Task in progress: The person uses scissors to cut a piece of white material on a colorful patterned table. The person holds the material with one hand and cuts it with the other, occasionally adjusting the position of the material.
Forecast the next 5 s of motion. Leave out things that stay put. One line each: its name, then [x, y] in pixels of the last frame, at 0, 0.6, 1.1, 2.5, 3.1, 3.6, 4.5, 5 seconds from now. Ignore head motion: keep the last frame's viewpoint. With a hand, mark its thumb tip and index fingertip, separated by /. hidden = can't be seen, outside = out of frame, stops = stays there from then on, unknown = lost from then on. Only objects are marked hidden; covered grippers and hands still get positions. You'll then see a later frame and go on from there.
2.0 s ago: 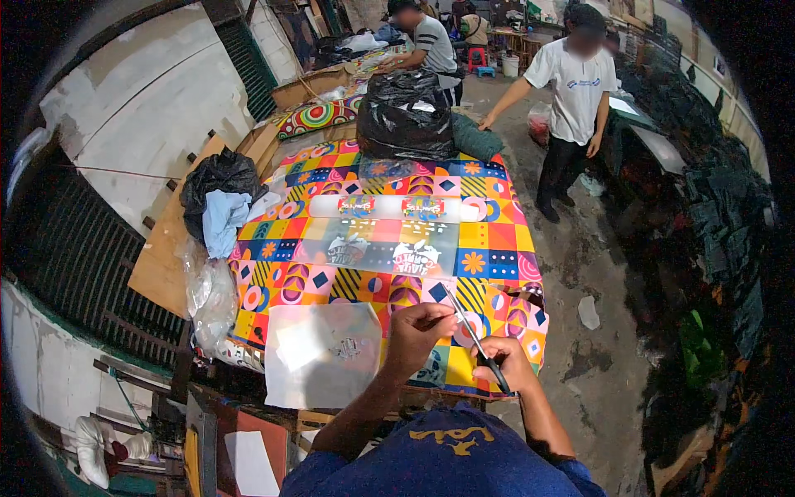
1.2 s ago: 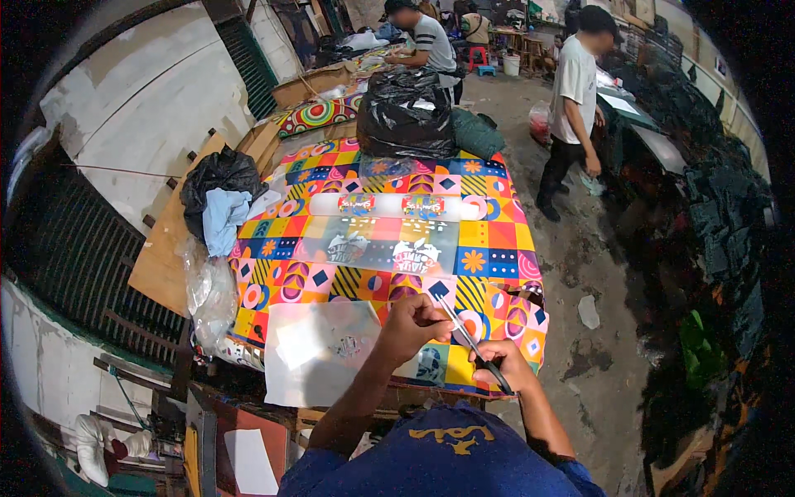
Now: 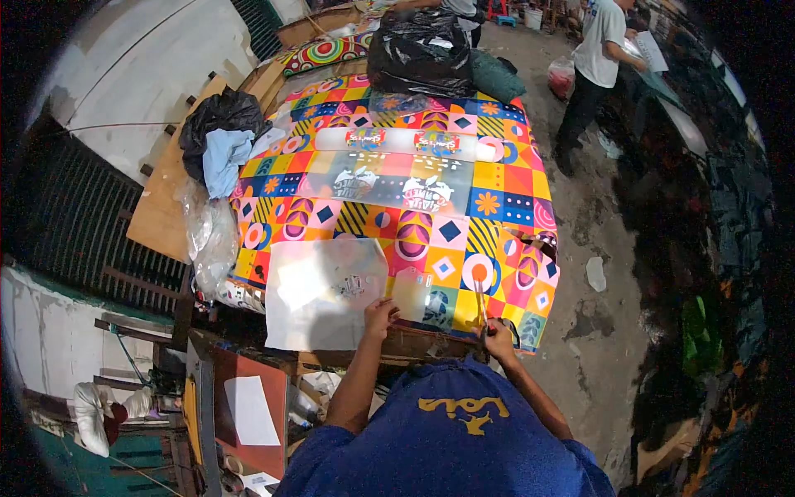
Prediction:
black-handled scissors: [483, 316] [463, 304] [454, 295] stops
small white label cutout: [393, 304] [358, 296] [353, 279] [346, 281] [343, 291] [340, 274] hidden hidden
left hand: [393, 300]/[393, 299] [357, 290]/[359, 296] [353, 277]/[352, 276] [341, 282]/[342, 282] [345, 293]/[347, 294] [332, 270]/[337, 275] [371, 328]/[365, 299] [371, 332]/[366, 315]
right hand: [475, 330]/[483, 327] [462, 317]/[472, 310] [456, 314]/[466, 307] [436, 361]/[452, 337] [438, 356]/[451, 334] [445, 362]/[458, 338] [458, 365]/[460, 348] [459, 362]/[467, 342]

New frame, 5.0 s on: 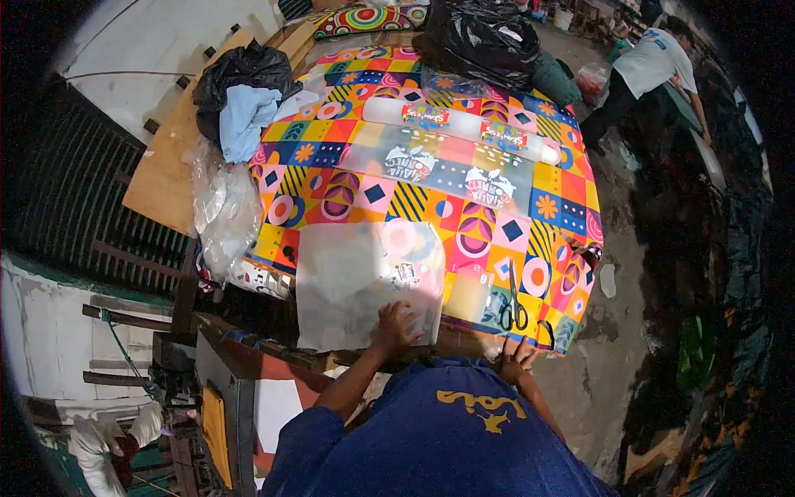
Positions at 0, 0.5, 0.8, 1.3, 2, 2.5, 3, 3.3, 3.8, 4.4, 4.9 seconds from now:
black-handled scissors: [513, 302] [513, 302] [513, 302] [513, 302] [513, 302] [513, 298] [511, 295] [520, 308] [535, 304] [521, 326] [522, 324]
small white label cutout: hidden hidden [415, 295] [446, 239] [467, 246] [457, 256] [444, 272] [447, 275] [501, 265] [513, 291] [512, 294]
left hand: [422, 331]/[417, 313] [426, 329]/[423, 324] [421, 304]/[420, 299] [436, 239]/[438, 236] [460, 246]/[461, 237] [448, 258]/[450, 249] [437, 267]/[439, 263] [442, 270]/[442, 259] [493, 268]/[496, 259] [507, 289]/[506, 283] [509, 294]/[506, 291]
right hand: [499, 362]/[506, 342] [495, 363]/[504, 342] [489, 362]/[500, 341] [491, 367]/[501, 346] [493, 372]/[501, 350] [503, 327]/[513, 316] [508, 311]/[520, 297] [507, 319]/[519, 296] [511, 336]/[514, 310] [497, 364]/[501, 316] [496, 362]/[503, 318]

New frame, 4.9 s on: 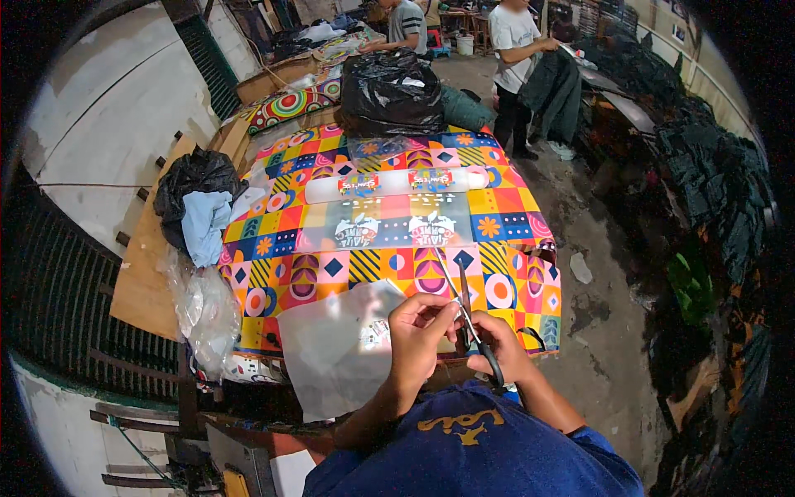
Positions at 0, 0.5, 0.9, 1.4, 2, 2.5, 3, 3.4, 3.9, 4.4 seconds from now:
black-handled scissors: [470, 324] [464, 322] [468, 324] [471, 331] [493, 314] [503, 307] [495, 345] [495, 344] [506, 347] [516, 328]
small white label cutout: [456, 304] [455, 304] [456, 305] [457, 305] [455, 300] [408, 294] [374, 339] [378, 335] hidden hidden
left hand: [453, 306]/[450, 304] [454, 307]/[450, 304] [454, 307]/[451, 304] [453, 305]/[451, 302] [450, 301]/[449, 297] [406, 300]/[405, 291] [370, 338]/[369, 338] [384, 332]/[382, 328] [459, 332]/[464, 319] [461, 332]/[464, 325]
right hand: [463, 365]/[458, 328] [462, 364]/[458, 329] [460, 365]/[457, 330] [454, 357]/[458, 330] [468, 334]/[473, 319] [487, 313]/[494, 308] [493, 356]/[502, 350] [498, 356]/[506, 349] [497, 362]/[507, 357] [500, 351]/[509, 341]

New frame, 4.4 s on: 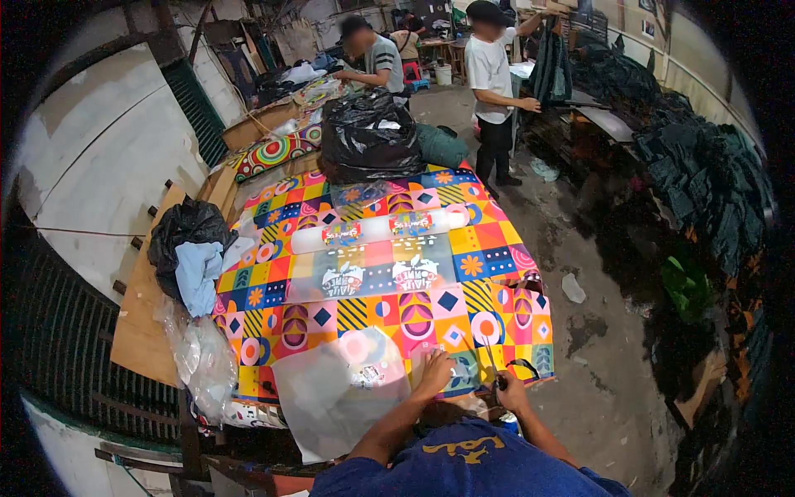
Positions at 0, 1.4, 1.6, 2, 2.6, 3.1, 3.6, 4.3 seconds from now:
black-handled scissors: [494, 370] [468, 355] [474, 345] [476, 342] [438, 384] stops
translucent film piece with white print: [452, 365] [445, 361] [448, 358] [443, 356] [421, 351] [422, 353] [417, 356] [416, 360]
left hand: [451, 371]/[454, 364] [435, 369]/[433, 359] [432, 366]/[430, 356] [427, 364]/[426, 359] [414, 362]/[411, 357] [416, 369]/[412, 369] [421, 375]/[419, 370] [423, 379]/[421, 374]
right hand: [490, 386]/[500, 375] [451, 374]/[456, 352] [451, 366]/[461, 342] [451, 360]/[460, 339] [429, 416]/[430, 390] [423, 413]/[424, 386] [427, 417]/[427, 391] [431, 420]/[431, 395]

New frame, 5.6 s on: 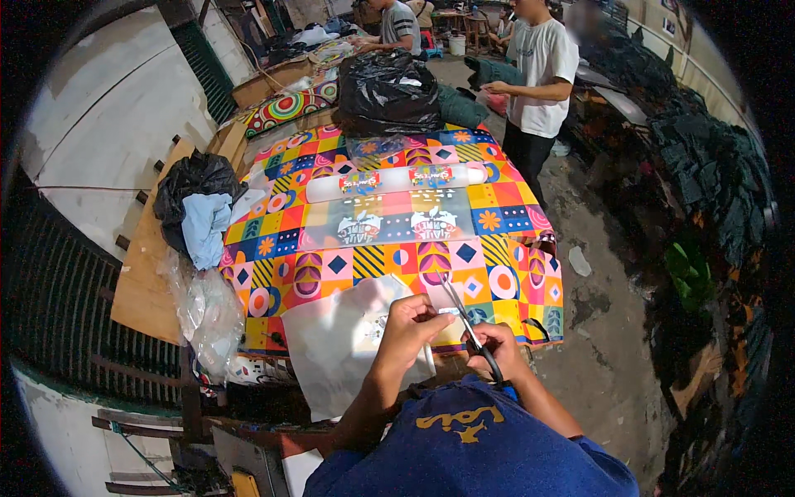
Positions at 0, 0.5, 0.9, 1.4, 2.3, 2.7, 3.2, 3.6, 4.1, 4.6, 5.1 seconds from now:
left hand: [450, 318]/[448, 310] [448, 320]/[427, 298] [446, 324]/[427, 296] [447, 307]/[450, 312] [446, 310]/[446, 317] [445, 312]/[444, 318] [444, 316]/[443, 319] [444, 320]/[443, 325] [443, 324]/[439, 330] [442, 310]/[443, 311] [443, 314]/[445, 314]

